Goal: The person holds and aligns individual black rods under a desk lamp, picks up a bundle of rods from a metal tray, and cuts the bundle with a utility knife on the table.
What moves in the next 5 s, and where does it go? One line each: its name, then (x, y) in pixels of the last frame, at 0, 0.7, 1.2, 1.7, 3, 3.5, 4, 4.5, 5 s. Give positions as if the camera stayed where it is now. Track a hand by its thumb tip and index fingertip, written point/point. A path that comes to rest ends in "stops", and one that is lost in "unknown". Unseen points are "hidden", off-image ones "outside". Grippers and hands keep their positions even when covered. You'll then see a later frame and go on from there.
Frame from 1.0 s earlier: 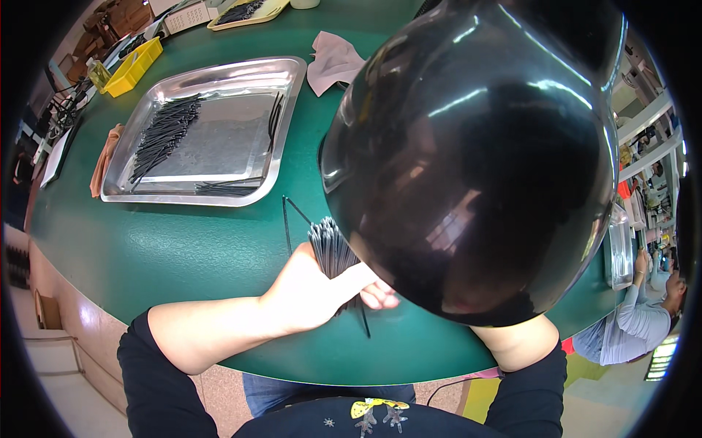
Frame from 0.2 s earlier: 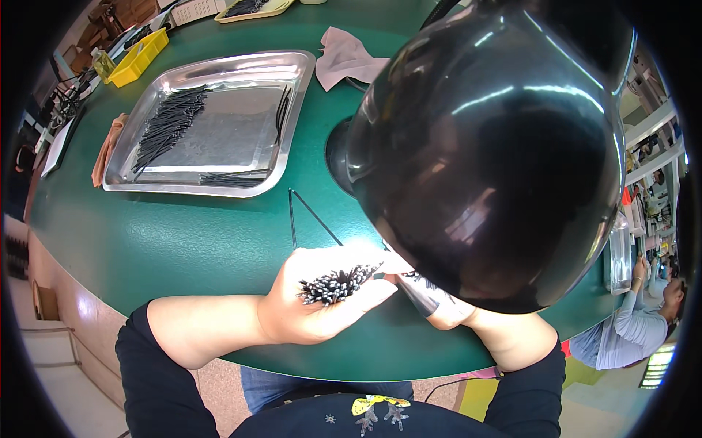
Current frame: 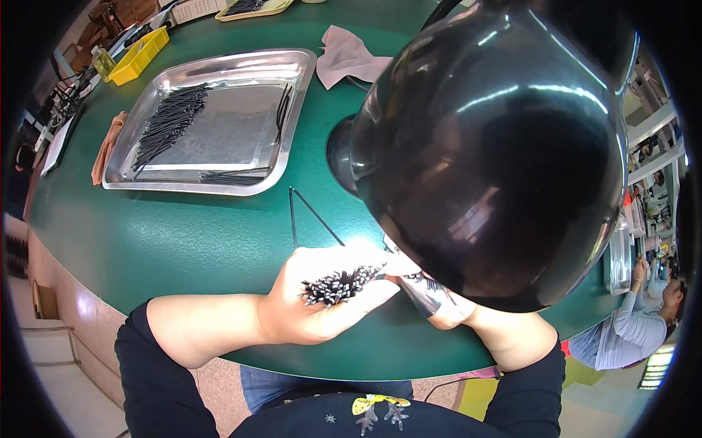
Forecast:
bundle of black rods: (339, 287) (350, 297) (355, 301) (352, 299) (341, 292) (348, 304) (322, 331) (341, 355) (341, 353)
metal utility knife: (417, 289) (418, 291) (415, 294) (411, 295) (438, 297) (438, 297) (404, 289) (410, 303) (410, 301)
left hand: (386, 294)/(402, 267) (388, 302)/(400, 273) (386, 309)/(392, 264) (383, 313)/(386, 264) (378, 304)/(379, 292) (376, 312)/(381, 302) (363, 328)/(361, 308) (355, 358)/(366, 342) (362, 358)/(371, 335)
right hand: (399, 298)/(394, 239) (420, 308)/(393, 281) (417, 302)/(393, 281) (401, 299)/(378, 293) (424, 241)/(395, 215) (431, 250)/(406, 229) (396, 268)/(382, 261) (399, 272)/(381, 251) (418, 260)/(387, 221)

